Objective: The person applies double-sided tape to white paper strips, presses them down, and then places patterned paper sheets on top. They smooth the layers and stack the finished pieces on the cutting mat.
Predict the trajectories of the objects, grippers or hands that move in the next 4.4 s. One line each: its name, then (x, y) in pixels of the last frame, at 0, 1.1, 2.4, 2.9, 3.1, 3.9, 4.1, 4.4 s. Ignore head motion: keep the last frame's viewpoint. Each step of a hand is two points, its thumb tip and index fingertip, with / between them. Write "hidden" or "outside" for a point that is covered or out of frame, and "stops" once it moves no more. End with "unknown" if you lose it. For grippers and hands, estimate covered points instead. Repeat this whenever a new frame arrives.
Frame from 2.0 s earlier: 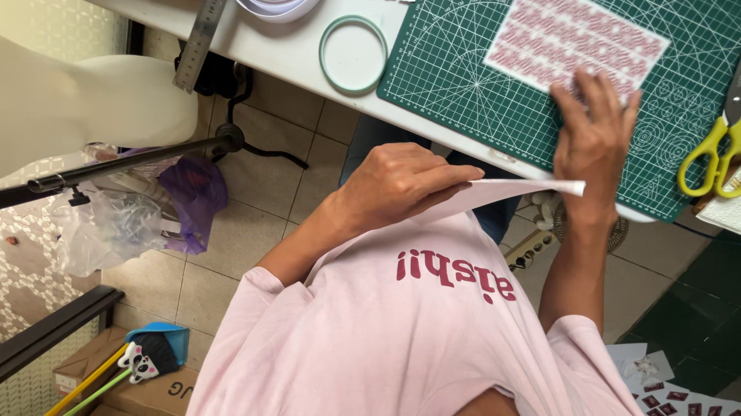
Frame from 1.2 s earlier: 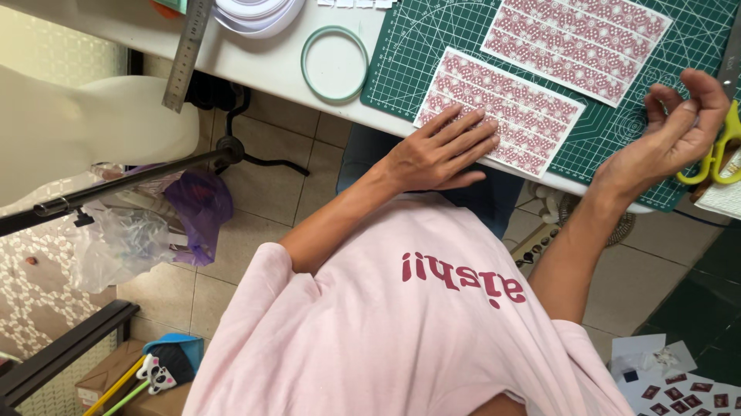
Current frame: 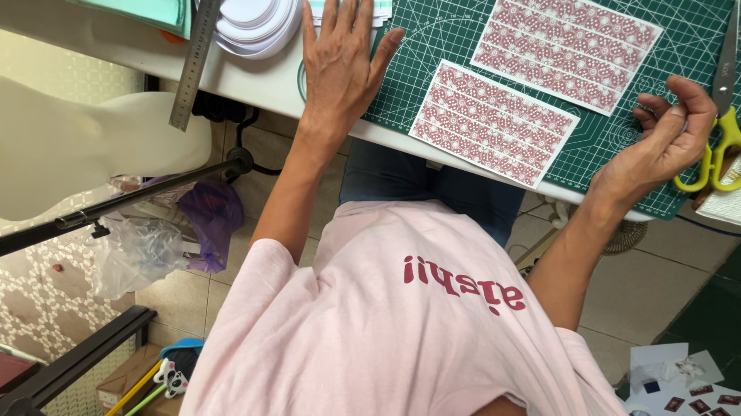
left hand: (401, 34)/outside (436, 65)/(419, 6) (479, 67)/(486, 40) (463, 180)/(526, 149) (498, 232)/(543, 195) (494, 235)/(510, 240) (486, 234)/(508, 234) (490, 220)/(506, 216)
right hand: (681, 108)/(674, 85) (688, 105)/(685, 84) (725, 143)/(712, 106) (496, 255)/(487, 200) (521, 344)/(530, 273) (501, 261)/(507, 242) (510, 250)/(513, 246) (516, 251)/(522, 232)

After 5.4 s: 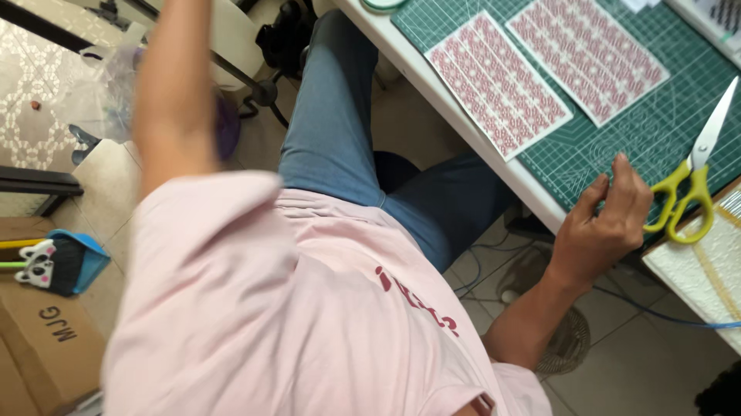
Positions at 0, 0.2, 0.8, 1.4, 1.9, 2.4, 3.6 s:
left hand: (243, 35)/(237, 35) (243, 117)/(232, 101) (236, 205)/(226, 215) (238, 220)/(231, 221) (247, 222)/(240, 231) (257, 204)/(253, 212) (329, 129)/(318, 136)
right hand: (607, 187)/(617, 163) (601, 180)/(610, 162) (581, 182)/(604, 158) (598, 183)/(618, 162) (603, 189)/(625, 178) (608, 182)/(630, 181) (615, 185)/(621, 175)

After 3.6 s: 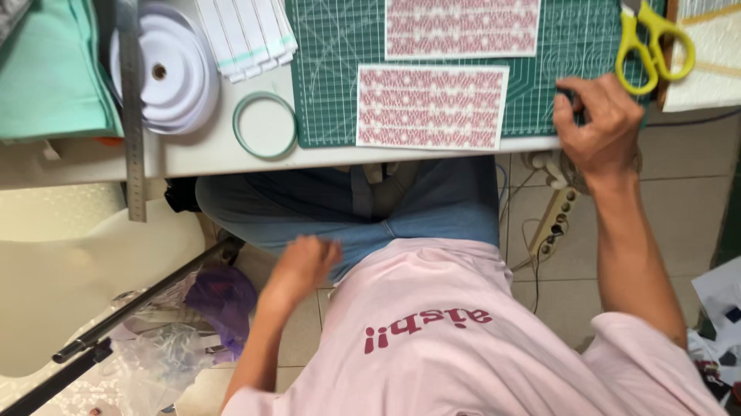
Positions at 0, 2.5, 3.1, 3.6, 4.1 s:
pink patterned paper sheet: (431, 107) (466, 103) (470, 68) (470, 83) (468, 89)
white strip: hidden hidden hidden (490, 45) (466, 63)
left hand: (337, 243)/(333, 252) (471, 179)/(451, 110) (479, 135)/(458, 74) (478, 147)/(462, 88) (474, 141)/(459, 92)
right hand: (567, 97)/(565, 87) outside unknown

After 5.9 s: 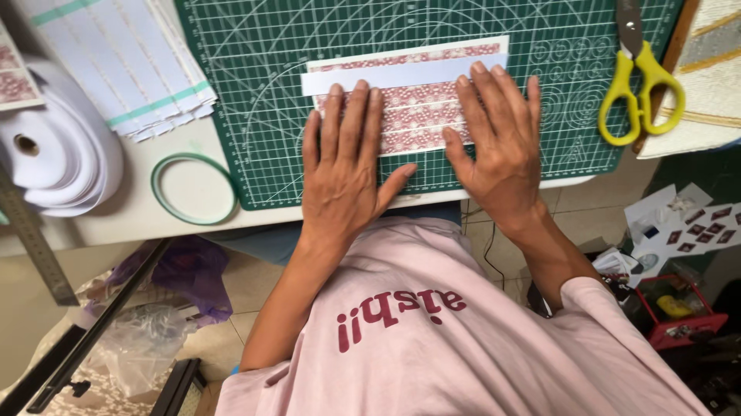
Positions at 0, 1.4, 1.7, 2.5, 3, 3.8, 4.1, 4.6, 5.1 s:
left hand: (418, 164)/(374, 94) (418, 168)/(380, 99) (418, 167)/(378, 98) (413, 170)/(376, 103) (388, 186)/(358, 128) (385, 183)/(356, 128) (390, 173)/(357, 126) (388, 142)/(353, 100) (388, 141)/(348, 94)
right hand: (446, 127)/(462, 82) (445, 135)/(468, 85) (443, 136)/(466, 83) (451, 138)/(469, 87) (464, 158)/(474, 123) (469, 154)/(472, 125) (469, 155)/(473, 126) (465, 133)/(488, 96) (462, 123)/(487, 84)

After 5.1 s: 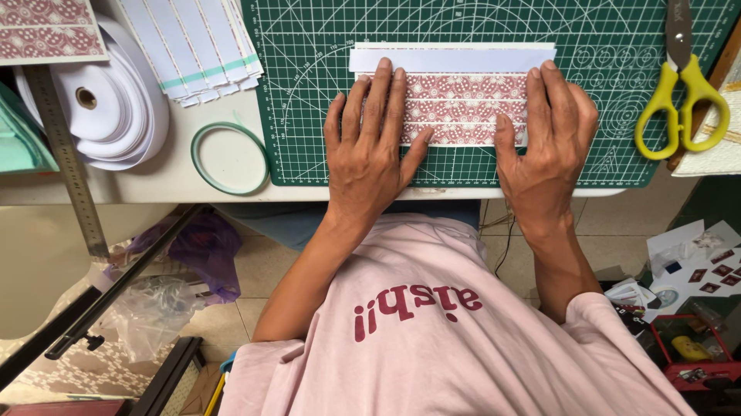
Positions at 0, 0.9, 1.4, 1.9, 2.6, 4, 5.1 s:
white strip: (452, 60) (454, 61) (453, 63) (454, 63) (452, 62) (452, 40) (452, 40)
left hand: (429, 126)/(396, 75) (432, 128)/(399, 76) (431, 130)/(398, 78) (432, 130)/(399, 78) (432, 129)/(399, 76) (280, 8)/outside (367, 76)/(352, 66)
right hand: (505, 116)/(536, 77) (508, 117)/(538, 77) (506, 116)/(535, 78) (507, 116)/(537, 78) (507, 117)/(536, 83) (586, 117)/(589, 78) (553, 139)/(607, 86)

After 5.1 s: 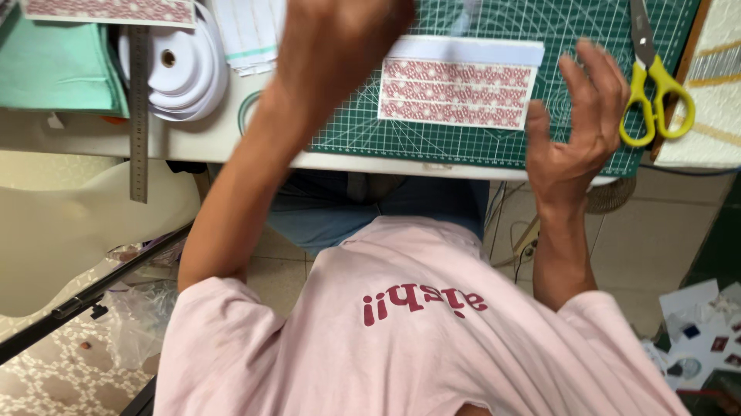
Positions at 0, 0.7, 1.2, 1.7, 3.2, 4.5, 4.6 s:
white strip: (465, 16) (475, 157) (474, 108) (463, 75) (456, 75) stops
left hand: (406, 10)/outside (416, 141)/(419, 129) (396, 90)/(410, 79) (385, 66)/(384, 63) (382, 64)/(373, 50) (381, 63)/(373, 63) (381, 63)/(373, 63)
right hand: (532, 102)/(566, 60) (483, 198)/(484, 157) (544, 121)/(534, 110) (540, 82)/(546, 70) (529, 88)/(543, 83) stops

